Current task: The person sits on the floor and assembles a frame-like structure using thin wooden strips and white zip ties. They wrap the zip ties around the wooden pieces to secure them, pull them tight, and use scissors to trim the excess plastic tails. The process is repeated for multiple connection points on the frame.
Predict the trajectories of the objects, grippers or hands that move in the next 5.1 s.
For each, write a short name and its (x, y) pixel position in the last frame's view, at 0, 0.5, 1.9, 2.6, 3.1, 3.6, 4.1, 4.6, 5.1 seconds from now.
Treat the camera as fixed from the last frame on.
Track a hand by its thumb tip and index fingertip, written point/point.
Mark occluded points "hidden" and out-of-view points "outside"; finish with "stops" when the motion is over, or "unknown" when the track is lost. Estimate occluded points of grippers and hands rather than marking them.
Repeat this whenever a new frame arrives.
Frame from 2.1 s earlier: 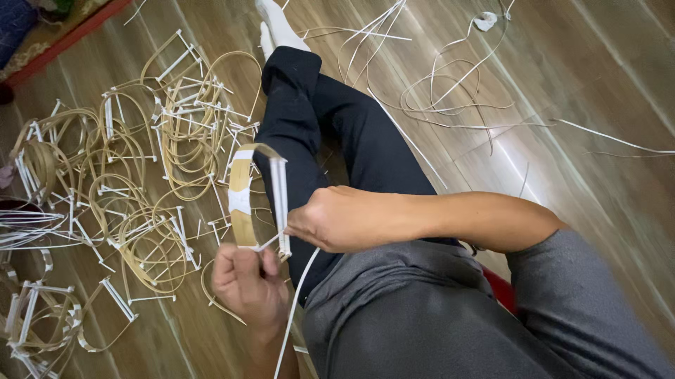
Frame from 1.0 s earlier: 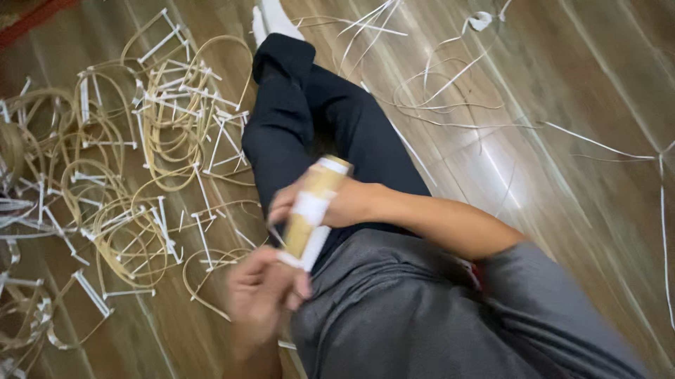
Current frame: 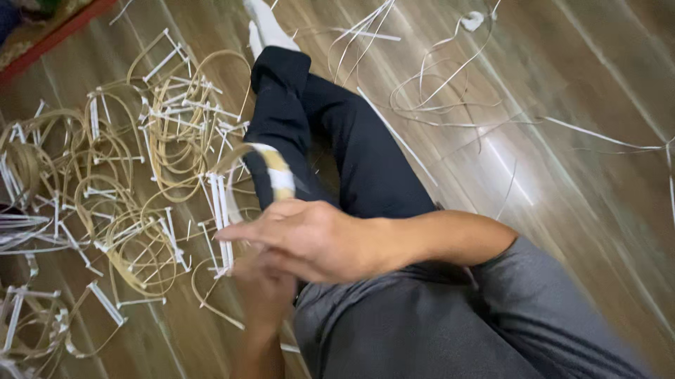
arched wooden frame with white wrapped bands: (258, 189) (258, 201) (347, 221) (262, 191) (262, 202) (282, 236) (283, 242) (239, 295) (291, 299)
white plastic binding strip: (227, 268) (225, 180) (274, 234) (230, 259) (266, 221) (265, 197) (279, 201) (277, 254) (267, 222)
left hand: (282, 241)/(280, 246) (243, 248)/(254, 260) (310, 259)/(314, 270) (288, 244)/(293, 235) (240, 238)/(250, 243) (233, 261)/(253, 258) (250, 267)/(243, 263) (213, 266)/(222, 261) (309, 233)/(317, 218)
right hand: (266, 267)/(225, 232) (278, 232)/(259, 204) (254, 221)/(242, 196) (293, 249)/(275, 215) (302, 252)/(284, 232) (294, 249)/(281, 221) (278, 244)/(265, 208) (344, 209)/(330, 160) (318, 225)/(296, 206)

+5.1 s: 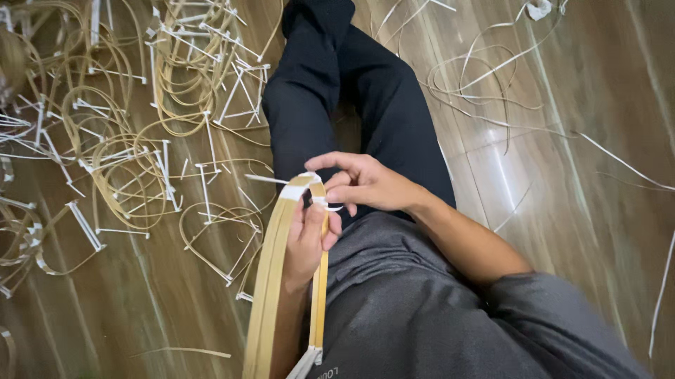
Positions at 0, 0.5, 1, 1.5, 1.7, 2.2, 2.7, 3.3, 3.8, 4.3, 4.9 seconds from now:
arched wooden frame with white wrapped bands: (287, 268) (303, 274) (294, 265) (291, 262) (289, 261) (288, 264) (286, 262) stops
white plastic binding strip: (272, 181) (296, 182) (342, 209) (320, 265) (316, 259) (291, 229) (229, 292) (319, 222) (325, 210) (325, 210) (314, 279)
left hand: (317, 200)/(326, 185) (326, 213)/(316, 181) (320, 229)/(323, 215) (306, 249)/(301, 238) (194, 269)/(181, 263) (273, 258)/(268, 236) (171, 321)/(159, 310) (324, 236)/(323, 226) (326, 211)/(327, 208) (326, 214)/(325, 209) (316, 200)/(307, 187)
right hand: (330, 195)/(307, 168) (333, 210)/(305, 172) stops

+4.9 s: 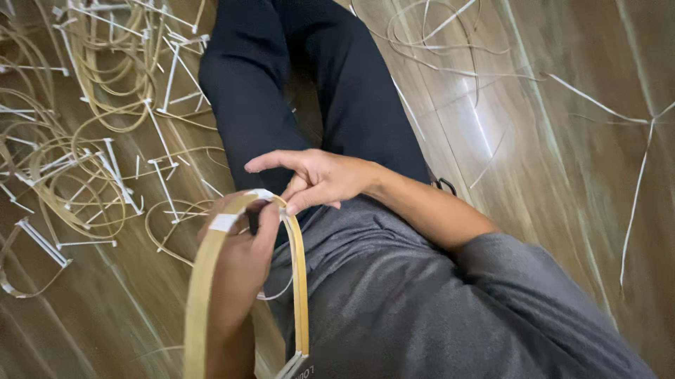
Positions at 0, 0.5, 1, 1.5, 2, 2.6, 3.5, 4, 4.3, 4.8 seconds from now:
arched wooden frame with white wrapped bands: (245, 276) (248, 277) (249, 275) (247, 277) (258, 274) (244, 272) (100, 236) (126, 217) (123, 215) (177, 218)
white plastic binding strip: (280, 293) (280, 292) (288, 221) (232, 254) (152, 249) (219, 253) (131, 192) (82, 158) (108, 166) (179, 138)
black scissors: (443, 185) (443, 185) (443, 185) (443, 185) (443, 185) (443, 185) (443, 185) (433, 169) (439, 168) (427, 117)
left hand: (269, 206)/(257, 195) (267, 208)/(265, 202) (260, 209)/(259, 201) (266, 216)/(262, 210) (165, 193)/(156, 198) (248, 208)/(248, 202) (129, 244)/(142, 236) (105, 259)/(120, 257) (119, 259)/(131, 253) (159, 252)/(152, 249)
right hand: (288, 210)/(248, 162) (288, 212)/(246, 162) (288, 210)/(246, 158) (286, 214)/(246, 160) (280, 212)/(245, 160) (274, 214)/(239, 154) (410, 117)/(415, 113) (427, 178)/(431, 173) (434, 181)/(447, 172) (425, 125)/(427, 106)

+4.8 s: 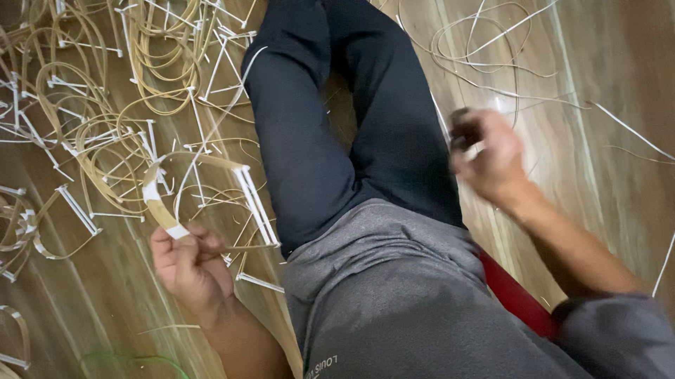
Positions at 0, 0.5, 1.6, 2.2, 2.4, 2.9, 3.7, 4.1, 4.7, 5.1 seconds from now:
arched wooden frame with white wrapped bands: (202, 202) (195, 213) (147, 227) (161, 226) (166, 223) (172, 222) (224, 236) (28, 329) hidden hidden
white plastic binding strip: (216, 126) (240, 165) (268, 208) (276, 208) (281, 207) (285, 207) (307, 215) (363, 153) hidden hidden
black scissors: (464, 132) (279, 276) (262, 304) (255, 303) (256, 301) (255, 298) (266, 214) (352, 116) (515, 15) (448, 86)
left hand: (182, 233)/(176, 229) (189, 239)/(178, 243) (201, 249)/(161, 264) (211, 247)/(187, 268) (212, 246)/(187, 266) (213, 243)/(190, 258) (200, 260)/(190, 260) (48, 331)/(79, 316) (246, 216)/(249, 214) (190, 181)/(174, 188)
right hand: (456, 142)/(461, 123) (284, 300)/(300, 276) (265, 337)/(282, 314) (253, 338)/(270, 313) (249, 334)/(275, 313) (244, 324)/(272, 316) (275, 229)/(280, 209) (357, 144)/(368, 131) (514, 17)/(519, 18) (439, 94)/(448, 101)

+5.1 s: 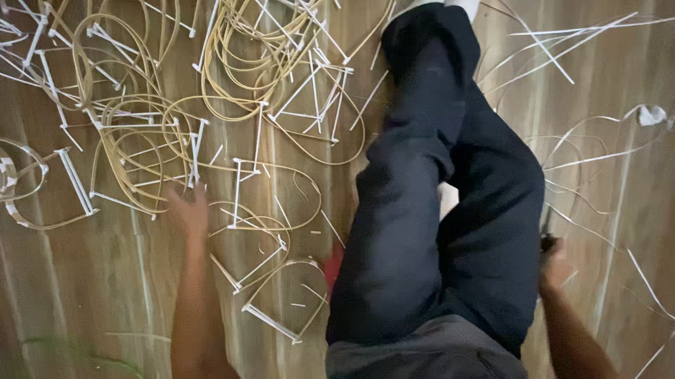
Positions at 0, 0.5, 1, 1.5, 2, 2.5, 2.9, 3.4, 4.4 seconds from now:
bunch of arched wooden frames with white crossbars: (146, 153) (149, 146) (220, 187) (234, 196) (236, 191) (209, 205) (172, 224) (222, 264) (253, 277)
single wooden arch with white crossbar: hidden hidden hidden hidden hidden hidden hidden (263, 237) (297, 248)
left hand: (201, 183)/(174, 181) (217, 145)/(166, 137) (252, 194)/(226, 188) (221, 180)/(206, 146) (217, 152)/(209, 147) (180, 204)/(168, 201) (156, 251)/(161, 245) (241, 285)/(237, 271) (274, 289)/(276, 272)
right hand: (519, 223)/(523, 230) (466, 235)/(471, 244) (460, 228)/(467, 240) (461, 230)/(469, 243) (463, 235)/(473, 250) (467, 238)/(478, 253) (503, 232)/(516, 245) (489, 265)/(497, 244) (299, 285)/(300, 235)

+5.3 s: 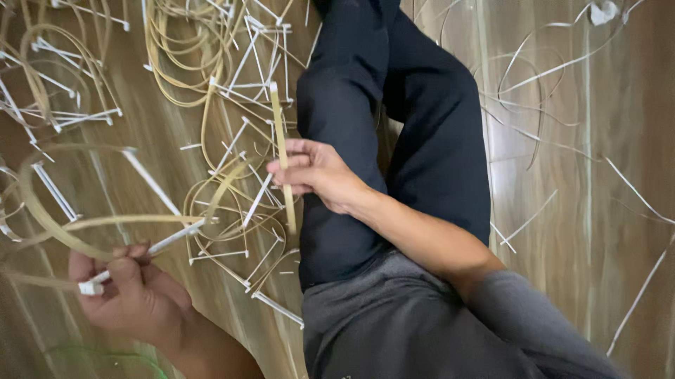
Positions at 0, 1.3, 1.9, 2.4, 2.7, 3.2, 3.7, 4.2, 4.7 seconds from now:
bunch of arched wooden frames with white crossbars: (105, 216) (131, 160) (148, 124) (126, 137) stops
single wooden arch with white crossbar: (283, 158) (270, 144) (332, 99) (328, 101) (303, 120) (281, 120) (282, 135) (264, 141) (121, 109)
single wooden arch with white crossbar: (248, 189) (253, 180) (305, 135) (295, 139) (279, 156) (264, 159) (163, 184) (223, 144) (69, 164)
left hand: (126, 255)/(86, 240) (212, 237)/(213, 239) (173, 155)/(153, 139) (247, 197)/(242, 188) (207, 207)/(212, 199) (273, 210)/(262, 193) (225, 241)/(208, 227) (263, 239)/(259, 224) (131, 254)/(134, 246)
right hand: (280, 173)/(277, 147) (268, 175)/(266, 139) (330, 127)/(336, 84) (330, 124)/(333, 87) (301, 139)/(303, 103) (275, 155)/(279, 111) (284, 181)/(289, 120) (267, 225)/(263, 160) (343, 161)/(345, 112)

